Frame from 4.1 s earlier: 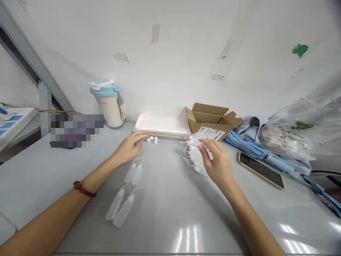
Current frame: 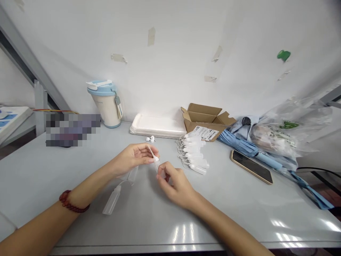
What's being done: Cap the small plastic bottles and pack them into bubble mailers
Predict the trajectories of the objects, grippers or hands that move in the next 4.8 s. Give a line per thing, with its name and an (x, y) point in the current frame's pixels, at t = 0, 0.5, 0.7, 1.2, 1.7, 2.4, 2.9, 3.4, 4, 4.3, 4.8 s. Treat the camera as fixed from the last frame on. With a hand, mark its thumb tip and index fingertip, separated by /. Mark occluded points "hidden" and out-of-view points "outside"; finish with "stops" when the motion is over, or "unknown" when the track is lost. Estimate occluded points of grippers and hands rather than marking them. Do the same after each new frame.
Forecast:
small translucent plastic bottle: (159, 169) (158, 168) (159, 167) (159, 169) (162, 167) (166, 169) (167, 166) (167, 166) (166, 163) stops
small white bottle cap: (156, 159) (155, 158) (155, 158) (155, 162) (156, 161) (159, 167) (160, 163) stops
left hand: (156, 160)/(158, 155) (157, 158)/(157, 155) (156, 159)/(158, 152) (159, 160)/(157, 159) (160, 155)/(160, 157) (162, 167)/(159, 167) (162, 162)/(157, 173) (162, 161)/(155, 175) stops
right hand: (159, 177)/(159, 177) (159, 171)/(164, 173) (162, 169)/(166, 170) (162, 173)/(166, 171) (166, 170)/(169, 168) (169, 170)/(171, 167) (172, 166)/(174, 165) (171, 165)/(174, 164) (170, 163)/(171, 161) (170, 162)/(166, 160) (171, 163)/(165, 158)

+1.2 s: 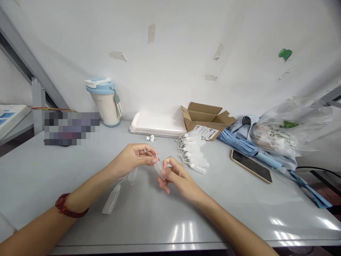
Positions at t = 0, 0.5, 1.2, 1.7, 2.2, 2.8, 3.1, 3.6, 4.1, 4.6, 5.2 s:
small translucent plastic bottle: (159, 169) (162, 166) (166, 169) (167, 165) (167, 165) (166, 162) (166, 160) (166, 161) (167, 162) (166, 163) (195, 148)
small white bottle cap: (155, 161) (156, 161) (159, 167) (160, 163) (159, 163) (159, 162) (158, 160) (158, 162) (158, 162) (159, 163) (186, 148)
left hand: (159, 159)/(157, 158) (160, 155)/(159, 156) (162, 166)/(159, 166) (162, 161)/(157, 172) (162, 160)/(155, 175) (161, 161)/(153, 173) (161, 161)/(153, 172) (161, 159)/(154, 175) (160, 163)/(156, 169) (160, 164)/(157, 168) (145, 143)/(148, 143)
right hand: (162, 172)/(166, 170) (166, 169)/(169, 167) (169, 169)/(171, 167) (172, 165)/(174, 164) (171, 165)/(174, 163) (170, 162)/(171, 160) (170, 162)/(166, 160) (171, 162)/(165, 157) (169, 162)/(165, 166) (169, 159)/(173, 171) (197, 149)/(193, 146)

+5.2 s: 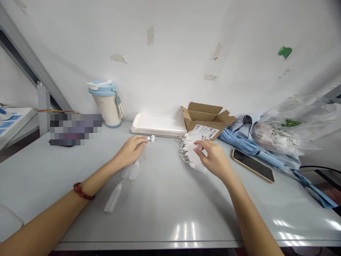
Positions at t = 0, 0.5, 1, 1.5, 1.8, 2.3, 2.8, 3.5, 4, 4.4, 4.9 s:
small translucent plastic bottle: (134, 171) (134, 171) (134, 171) (134, 171) (135, 170) (147, 167) (160, 161) (160, 164) (162, 165) stops
small white bottle cap: (148, 139) (149, 139) (144, 145) (142, 141) (147, 144) (148, 146) (152, 153) (154, 156) (156, 154) (157, 155) (157, 158)
left hand: (146, 143)/(149, 143) (147, 143)/(152, 143) (144, 146)/(146, 148) (147, 141)/(144, 139) (151, 145)/(149, 139) (153, 145)/(150, 145) (155, 151)/(154, 151) (157, 155)/(159, 155) (157, 154)/(157, 153) (158, 156)/(158, 154) (159, 155)/(157, 157)
right hand: (197, 149)/(193, 145) (200, 151)/(197, 147) (198, 150)/(194, 148) (147, 188)/(139, 176) (139, 184)/(131, 172) (144, 178)/(142, 174) (159, 173)/(154, 172) (163, 171)/(166, 169) (166, 163)/(168, 162) (167, 160)/(170, 163) (167, 161)/(170, 164)

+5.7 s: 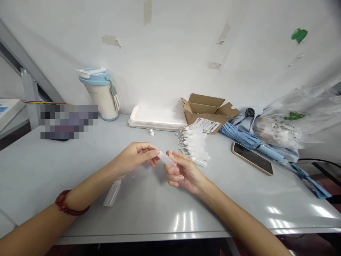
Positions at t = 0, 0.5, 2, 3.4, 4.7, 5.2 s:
small translucent plastic bottle: (167, 159) (168, 161) (166, 158) (168, 157) (167, 161) (197, 130)
small white bottle cap: (159, 154) (159, 155) (159, 155) (158, 156) (160, 160) (188, 131)
left hand: (161, 152)/(161, 157) (161, 159)/(163, 158) (162, 156)/(157, 165) (162, 159)/(160, 161) (162, 161)/(157, 169) (148, 140)/(154, 137)
right hand: (169, 154)/(172, 160) (168, 153)/(169, 162) (169, 154)/(169, 161) (171, 157)/(166, 156) (169, 154)/(180, 165) (200, 132)/(198, 128)

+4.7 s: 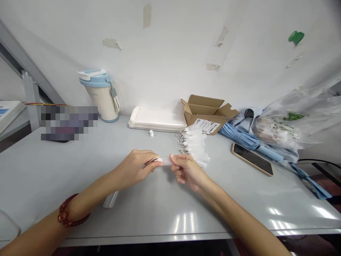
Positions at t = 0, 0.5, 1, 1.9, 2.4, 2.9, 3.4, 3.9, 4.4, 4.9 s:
small translucent plastic bottle: (166, 162) (196, 131) (195, 131) (190, 152) (178, 176) (178, 176) (178, 176) hidden hidden hidden
small translucent plastic bottle: (111, 198) (111, 198) (111, 198) (111, 198) (111, 198) (117, 191) (153, 181) (169, 154) (165, 159) (164, 163)
small white bottle cap: (159, 161) (188, 132) (187, 131) (182, 151) (171, 173) (171, 173) hidden hidden hidden hidden
small white bottle cap: (151, 132) (151, 132) (153, 132) (148, 141) (147, 140) (146, 140) (145, 139) (149, 141) (156, 150) (158, 155)
left hand: (162, 162)/(157, 170) (147, 141)/(154, 138) (148, 136)/(155, 135) (148, 140)/(153, 141) (147, 140)/(150, 140) (148, 141)/(151, 140) (145, 140)/(150, 140) (151, 141)/(151, 137) (158, 150)/(159, 147) (159, 153)/(161, 154)
right hand: (168, 154)/(179, 166) (200, 133)/(197, 129) (204, 134)/(199, 130) (189, 148)/(183, 149) (139, 195)/(134, 179) (115, 215)/(110, 198) (154, 196)/(149, 188) (171, 162)/(166, 163) (168, 163)/(172, 161) (168, 164)/(169, 161)

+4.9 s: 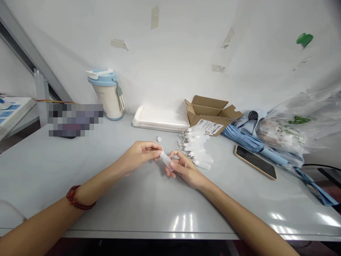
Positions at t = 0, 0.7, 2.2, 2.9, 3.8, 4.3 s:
small translucent plastic bottle: (168, 161) (170, 161) (171, 157) (172, 160) (172, 161) (173, 156)
small white bottle cap: (161, 153) (164, 154) (162, 155) (165, 159) (165, 161) (165, 156)
left hand: (162, 152)/(164, 153) (166, 153)/(165, 156) (165, 153)/(160, 167) (169, 162)/(164, 166) (168, 161)/(163, 170) (163, 158)/(165, 157)
right hand: (171, 162)/(171, 160) (173, 157)/(174, 161) (175, 160)/(173, 156) (179, 154)/(176, 162) (178, 158)/(174, 158) (177, 157)/(175, 154)

